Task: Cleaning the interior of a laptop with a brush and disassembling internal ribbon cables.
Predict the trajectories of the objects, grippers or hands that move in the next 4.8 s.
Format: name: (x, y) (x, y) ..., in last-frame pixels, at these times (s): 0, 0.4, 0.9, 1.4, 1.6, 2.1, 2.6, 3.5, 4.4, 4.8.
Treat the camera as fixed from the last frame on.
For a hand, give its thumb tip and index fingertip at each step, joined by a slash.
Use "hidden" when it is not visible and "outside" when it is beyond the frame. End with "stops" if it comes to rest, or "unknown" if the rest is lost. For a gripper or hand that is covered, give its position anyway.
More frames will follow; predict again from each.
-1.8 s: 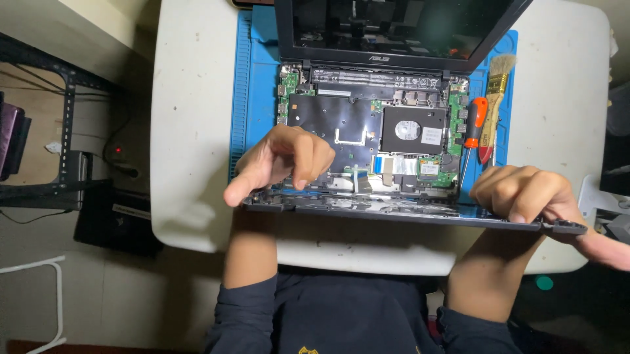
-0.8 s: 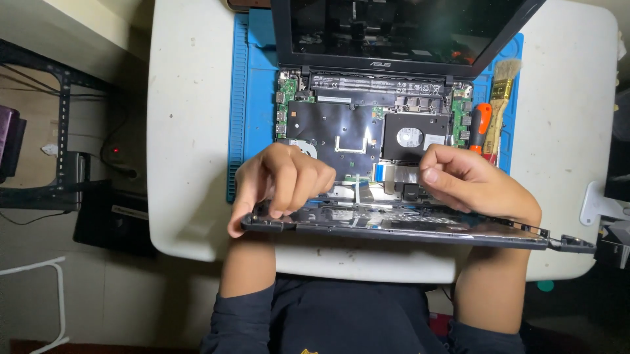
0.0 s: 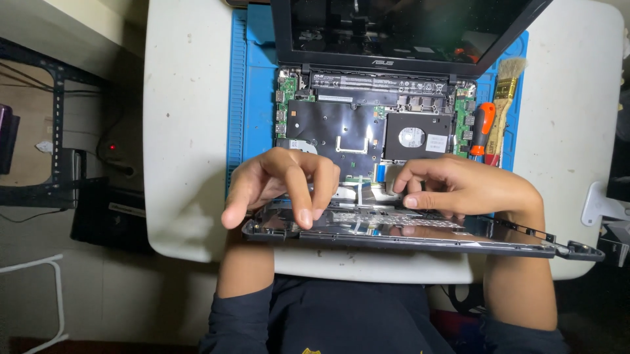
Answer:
black laptop keyboard top cover: (418, 232) (418, 227) (416, 225) (417, 229) (416, 230) (411, 238) (411, 245) (405, 247) (398, 256) (398, 256)
left hand: (226, 221)/(302, 222) (256, 220)/(322, 218) (293, 218)/(342, 210) (293, 233)/(333, 218) (292, 240)/(335, 209) (295, 264)/(324, 202) (293, 280)/(339, 210) (292, 281)/(337, 211) (288, 290)/(331, 216) (290, 288)/(328, 214)
right hand: (407, 201)/(396, 198) (409, 193)/(395, 189) (412, 189)/(397, 186) (413, 189)/(397, 185) (414, 189)/(397, 186) (414, 196)/(397, 193) (388, 189)/(378, 178) (374, 174)/(384, 173) (383, 175)/(389, 186) (364, 188)/(371, 187)

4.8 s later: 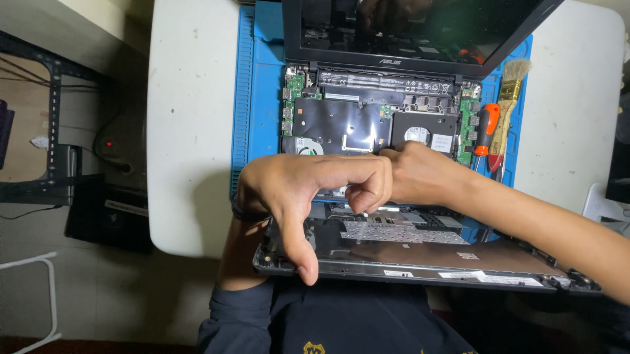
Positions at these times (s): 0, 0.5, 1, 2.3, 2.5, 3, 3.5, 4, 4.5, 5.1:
paintbrush with red-tipped handle: (506, 110) (506, 110) (506, 110) (506, 110) (506, 110) (506, 110) (506, 110) (506, 110) (506, 110) (536, 112)
thin black pry tool with blue cap: hidden hidden hidden hidden hidden hidden (496, 189) (496, 189) (496, 189) (519, 137)
left hand: (307, 280)/(345, 207) (308, 283)/(343, 207) (307, 284)/(342, 209) (309, 278)/(341, 204) (308, 276)/(341, 202) (310, 264)/(361, 183) (311, 257)/(374, 146) (363, 132)/(364, 153) (317, 235)/(365, 156) (317, 238)/(370, 160)
right hand: (369, 185)/(377, 184) (380, 175)/(387, 184) (366, 187)/(371, 180) (357, 182)/(359, 171) (372, 166)/(375, 159) (490, 124)/(510, 109) (494, 122)/(499, 111) (509, 121)/(524, 103) (515, 150)/(515, 144) (520, 157)/(520, 147)

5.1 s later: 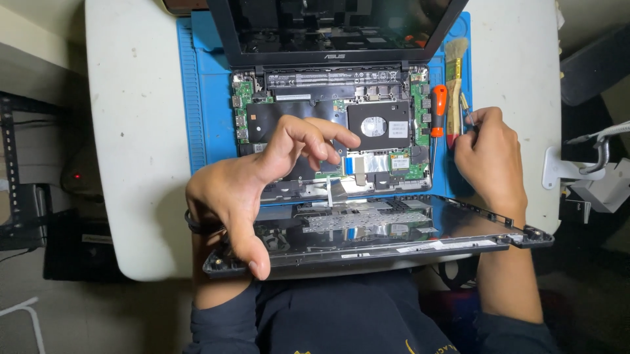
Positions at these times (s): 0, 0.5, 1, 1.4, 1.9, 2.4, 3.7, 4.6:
paintbrush with red-tipped handle: (454, 91) (454, 93) (439, 70) stops
thin black pry tool with blue cap: (469, 114) (477, 118) (482, 113) (492, 102) (399, 119) (407, 109) (385, 135) (377, 137)
left hand: (268, 246)/(313, 160) (269, 247)/(315, 161) (261, 277)/(326, 163) (263, 271)/(325, 165) (285, 239)/(330, 132) (315, 137)/(331, 106) (326, 136)/(339, 118) (244, 206)/(313, 204)
right hand: (473, 133)/(473, 123) (461, 131)/(476, 131) (464, 129)/(481, 131) (488, 112)/(498, 102) (407, 121)/(381, 117) (385, 127)/(372, 121) (377, 153)/(373, 104) (386, 133)/(380, 113)

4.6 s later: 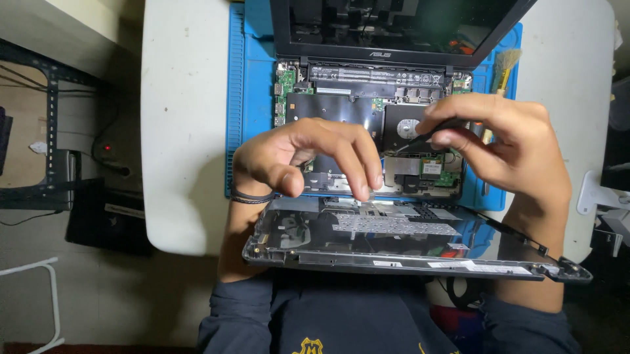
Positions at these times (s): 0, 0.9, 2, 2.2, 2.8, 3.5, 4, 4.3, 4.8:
thin black pry tool with blue cap: (425, 139) (423, 144) (425, 145) (424, 143) (423, 142) (418, 146) (414, 154) (408, 158) (416, 147)
left hand: (299, 188)/(358, 196) (359, 152)/(371, 144) (356, 155)/(370, 149) (337, 183)/(367, 189) (208, 253)/(288, 256) (226, 279)/(261, 285) (247, 268)/(266, 279) (241, 275)/(278, 279) (288, 282)/(298, 290)
right hand: (433, 136)/(430, 116) (434, 150)/(441, 138) (443, 151)/(426, 139) (430, 151)/(441, 141) (440, 141)/(426, 135) (424, 152)/(439, 142) (426, 155)/(456, 153) (424, 162)/(447, 155) (432, 144)/(453, 137)

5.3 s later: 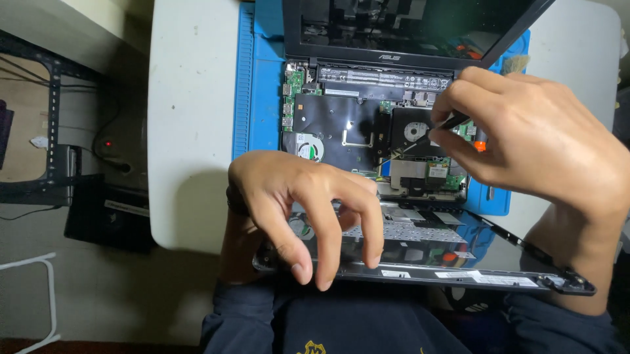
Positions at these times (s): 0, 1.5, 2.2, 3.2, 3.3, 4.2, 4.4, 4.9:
thin black pry tool with blue cap: (425, 139) (398, 130) (396, 134) (390, 138) (393, 137) (409, 128) (401, 135) (388, 133)
left hand: (304, 279)/(319, 285) (328, 73)/(332, 78) (328, 76)/(333, 82) (330, 77)/(335, 82) (330, 77)/(335, 82) (357, 131)/(365, 142) (371, 130)/(367, 117) (387, 142)/(379, 130)
right hand: (444, 133)/(448, 119) (411, 132)/(417, 125) (416, 134)/(422, 125) (430, 134)/(408, 134) (408, 140)/(411, 130) (404, 138)/(439, 126) (431, 145)/(411, 120) (405, 141)/(380, 115)

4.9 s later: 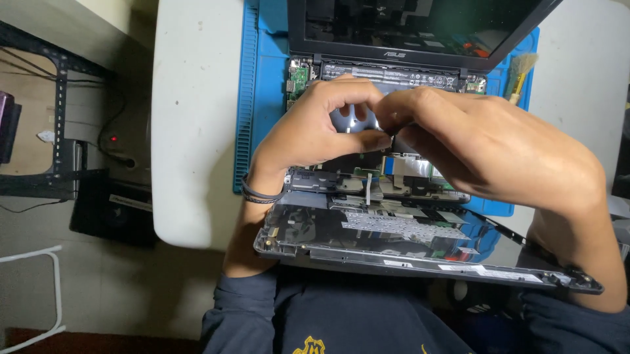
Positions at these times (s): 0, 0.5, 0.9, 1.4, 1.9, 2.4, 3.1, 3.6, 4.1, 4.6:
thin black pry tool with blue cap: (393, 133) (394, 113) (393, 126) (394, 120) (397, 116) (405, 120) (395, 130) (397, 128) (401, 128) (378, 156)
left hand: (391, 141)/(383, 130) (386, 129)/(384, 114) (392, 142)/(390, 118) (390, 137)/(390, 123) (383, 128)/(393, 119) (396, 148)/(396, 132) (393, 152)/(397, 126) (397, 144)/(397, 131) (384, 139)/(405, 100) (362, 124)/(391, 108)
right hand: (410, 140)/(385, 114) (427, 121)/(396, 88) (409, 129)/(399, 110) (406, 118)/(398, 111) (412, 119)/(400, 100) (395, 134)/(422, 114) (403, 132)/(412, 123) (429, 107)/(413, 117) (427, 115)/(428, 119) (402, 151)/(398, 147)

